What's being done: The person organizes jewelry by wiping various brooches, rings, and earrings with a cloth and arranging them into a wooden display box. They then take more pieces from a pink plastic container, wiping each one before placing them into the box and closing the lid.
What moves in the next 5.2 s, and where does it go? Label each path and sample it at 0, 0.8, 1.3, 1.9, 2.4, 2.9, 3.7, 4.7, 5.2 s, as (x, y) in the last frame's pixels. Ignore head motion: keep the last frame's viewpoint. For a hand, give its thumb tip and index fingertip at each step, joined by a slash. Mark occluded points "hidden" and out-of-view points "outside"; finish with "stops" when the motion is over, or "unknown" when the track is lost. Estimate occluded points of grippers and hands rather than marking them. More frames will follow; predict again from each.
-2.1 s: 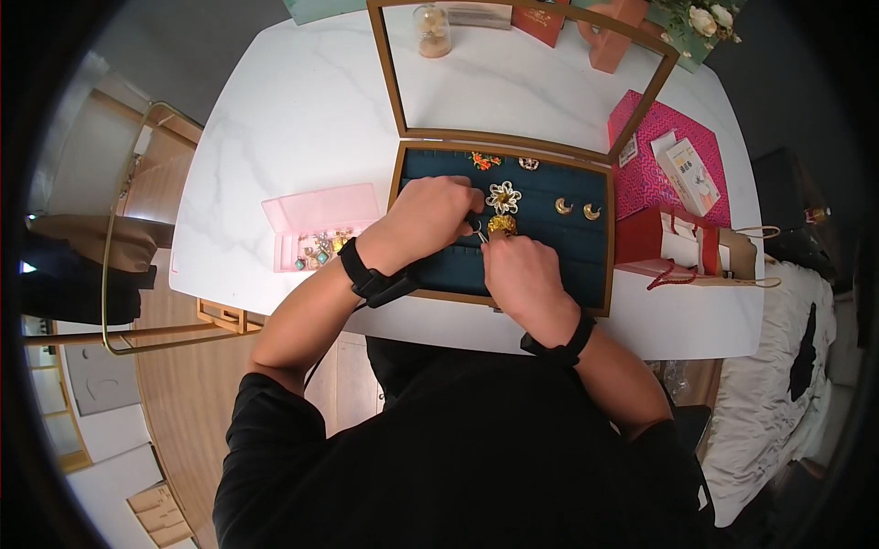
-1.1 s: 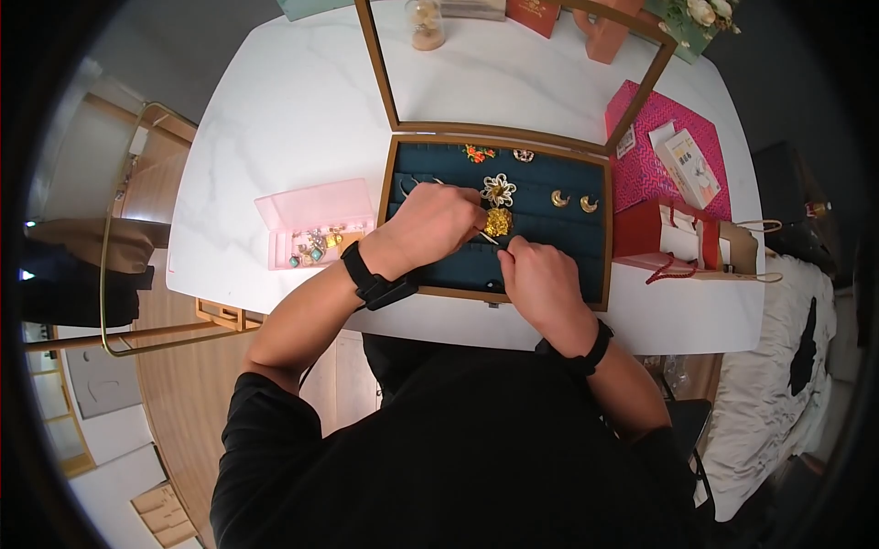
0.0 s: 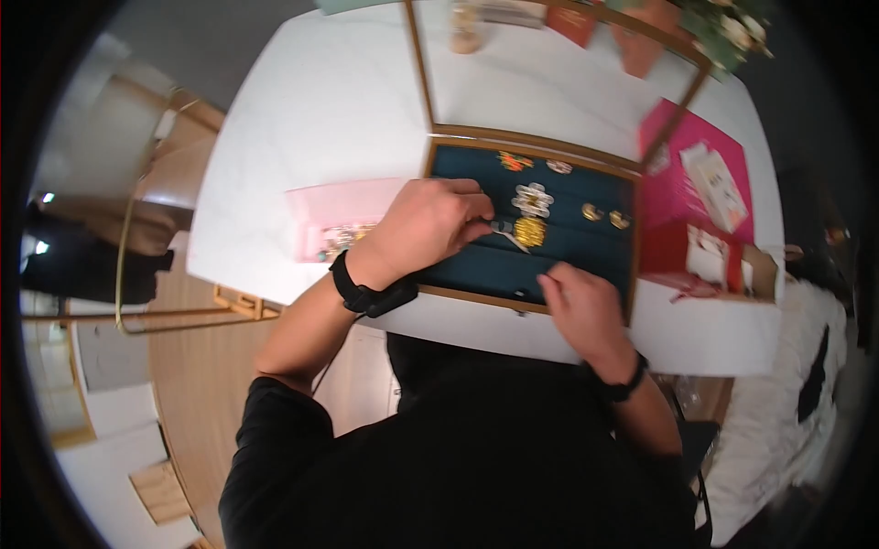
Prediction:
gold hoop earring with bar pendant: hidden hidden hidden (442, 245) (561, 276) (563, 291) (562, 291) (561, 302) (555, 304)
small white wiping cloth: hidden (604, 303) (598, 301) (601, 292) (603, 285) (581, 278) (562, 316) (562, 311) (583, 302)
left hand: (476, 231)/(476, 217) (323, 250)/(324, 239) (331, 251)/(331, 241) (438, 249)/(430, 247) (557, 286)/(551, 278) (562, 297)/(559, 290) (558, 296)/(554, 291) (557, 307)/(552, 300) (551, 303)/(542, 294)
right hand: (546, 279)/(556, 284) (581, 285)/(582, 291) (574, 282)/(579, 287) (572, 278)/(567, 286) (605, 280)/(594, 260) (595, 279)/(592, 272) (568, 301)/(570, 289) (566, 314)/(567, 300) (593, 288)/(585, 286)

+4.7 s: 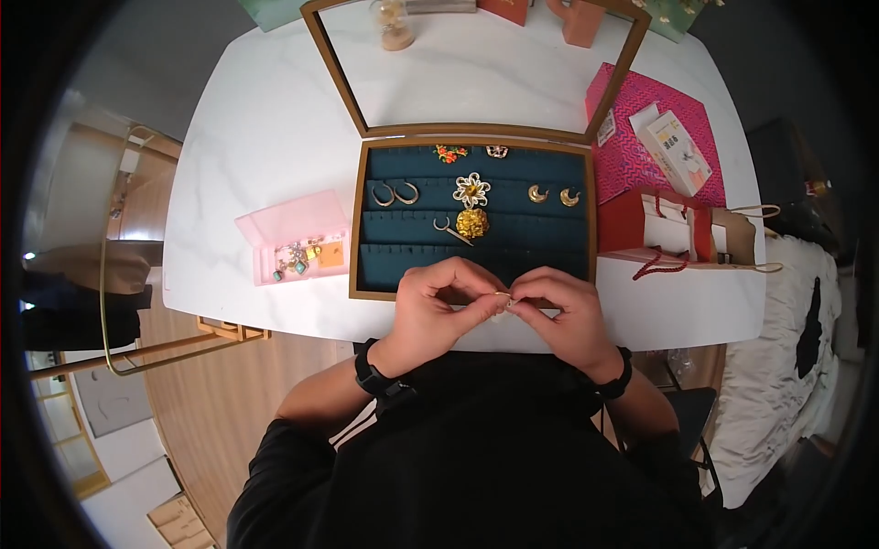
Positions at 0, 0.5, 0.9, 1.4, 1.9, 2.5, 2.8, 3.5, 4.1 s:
gold hoop earring with bar pendant: (504, 295) (497, 298) (504, 296) (507, 261) (497, 246) (509, 228) stops
small white wiping cloth: (507, 305) (529, 292) (546, 285) (546, 254) (533, 232) (536, 214) (536, 215) hidden hidden
left hand: (498, 302)/(491, 295) (493, 297)/(482, 290) (495, 294)/(486, 289) (496, 288)/(494, 253) (495, 322)/(487, 315) (490, 321)/(482, 316) stops
right hand: (512, 307)/(511, 292) (540, 276)/(529, 275) (515, 282)/(514, 277) (515, 249)/(518, 244) (499, 230)/(505, 232) (512, 208)/(521, 211) (514, 215)/(527, 220) (510, 230)/(504, 209) (514, 229)/(509, 212)

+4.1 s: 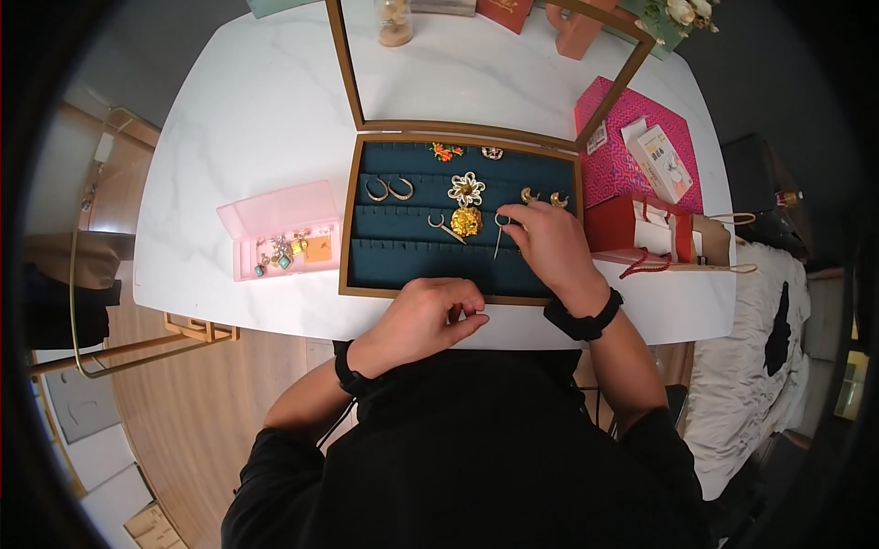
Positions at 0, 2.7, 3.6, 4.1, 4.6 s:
gold hoop earring with bar pendant: (500, 229) (498, 226) (496, 234) (482, 237) (476, 241)
right hand: (507, 229)/(503, 212) (505, 229)/(505, 216) (508, 235)/(503, 224) (492, 238)/(494, 232) (484, 242)/(487, 236)

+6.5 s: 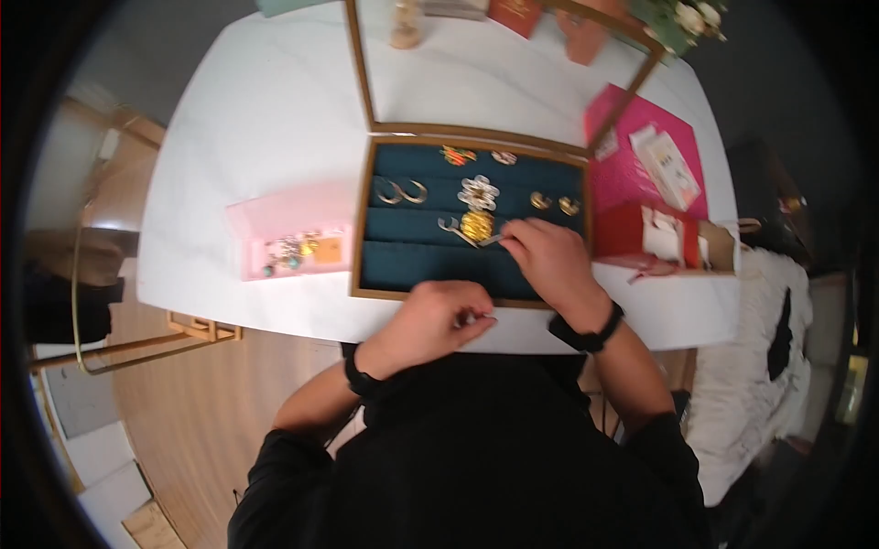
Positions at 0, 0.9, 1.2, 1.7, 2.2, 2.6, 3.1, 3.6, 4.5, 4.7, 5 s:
small white wiping cloth: hidden (569, 287) (571, 285) (570, 287) (567, 287) (565, 287) (565, 288) (487, 267) hidden hidden hidden
gold and white square drop earring: (309, 247) (309, 247) (311, 248) (312, 264) (310, 258) (309, 253) (307, 246) (429, 255) (456, 288) stops
left hand: (493, 320)/(486, 313) (289, 267)/(281, 256) (302, 259)/(299, 241) (302, 252)/(301, 240) (309, 258)/(312, 240) (297, 254)/(306, 241) (299, 243)/(301, 239) (413, 254)/(413, 244) (436, 279)/(446, 268) (445, 289)/(453, 261) (446, 300)/(455, 269)
right hand: (506, 242)/(512, 238) (542, 275)/(547, 277) (547, 270)/(551, 274) (545, 269)/(549, 270) (544, 266)/(547, 269) (542, 267)/(546, 269) (539, 270)/(544, 274) (443, 281)/(443, 256) (469, 287)/(458, 268) (472, 288)/(455, 270) (465, 286)/(457, 273)

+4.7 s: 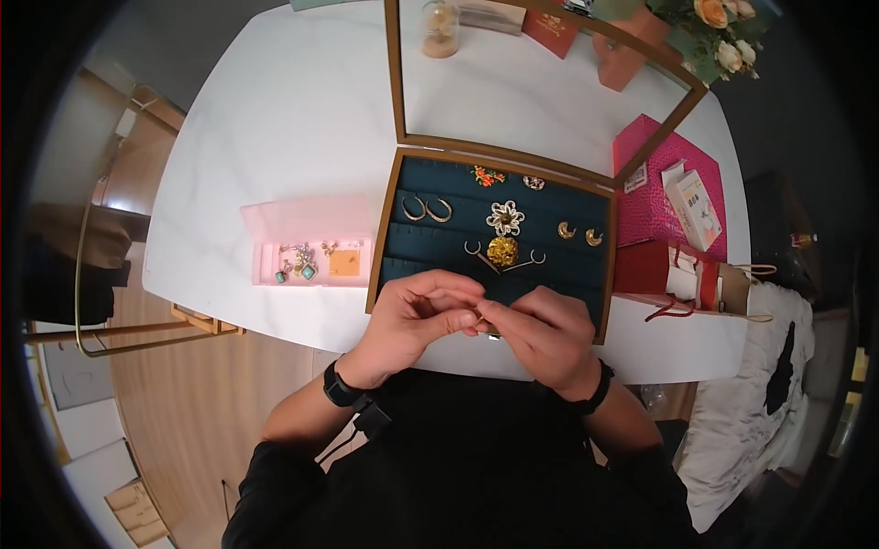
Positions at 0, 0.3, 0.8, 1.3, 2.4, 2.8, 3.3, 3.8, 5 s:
small white wiping cloth: hidden hidden hidden (539, 338) (473, 295) hidden hidden hidden hidden
gold and white square drop earring: (481, 316) (475, 317) (474, 317) (470, 324) (439, 285) (438, 256) stops
left hand: (468, 317)/(479, 290) (468, 329)/(480, 298) (459, 322)/(467, 299) (457, 318)/(469, 302) (429, 272)/(435, 254) (430, 242)/(438, 225) (427, 236)/(435, 222) (427, 238)/(437, 222) (432, 242)/(438, 232)
right hand: (495, 319)/(482, 302) (489, 317)/(484, 305) (485, 317)/(485, 306) (485, 335)/(489, 315) (442, 293)/(446, 295) (440, 263)/(447, 266) (436, 253)/(448, 265) (438, 252)/(451, 263) (512, 306)/(519, 305)

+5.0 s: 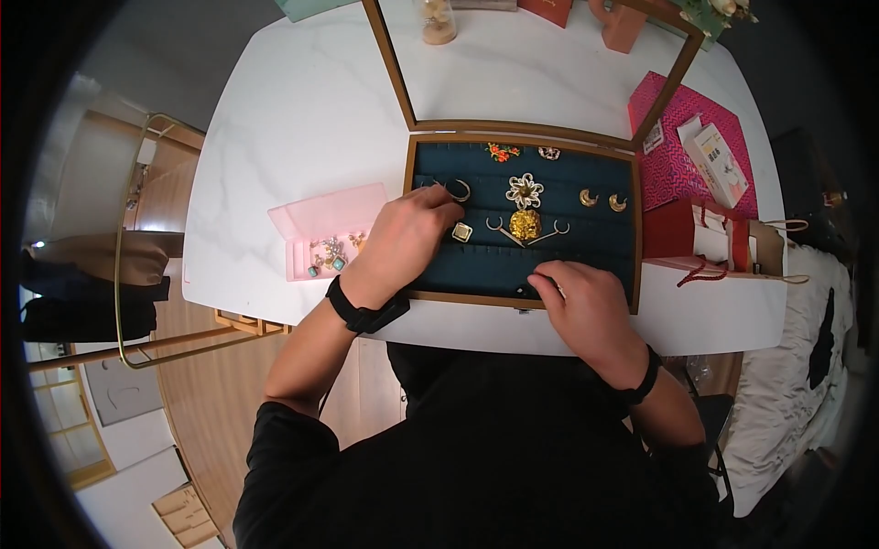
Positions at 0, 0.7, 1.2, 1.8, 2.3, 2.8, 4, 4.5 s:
small white wiping cloth: hidden hidden (594, 304) (586, 294) (582, 295) (582, 288) (578, 288) (584, 270)
gold and white square drop earring: hidden hidden hidden hidden hidden hidden (335, 232) (519, 248)
teal square drop earring: (338, 264) (338, 264) (340, 262) (341, 260) (362, 253) stops
left hand: (451, 222)/(456, 212) (455, 234)/(463, 224) (362, 245)/(366, 235) (330, 263)/(340, 250) (314, 259)/(317, 242) (345, 263)/(346, 244) (321, 221)/(325, 229) (513, 254)/(498, 242)
right hand: (535, 278)/(542, 277) (544, 286)/(551, 284) (561, 288)/(566, 283) (555, 284)/(558, 279) (552, 284)/(555, 279) (552, 275)/(555, 272) (549, 276)/(553, 271) (541, 263)/(537, 251)

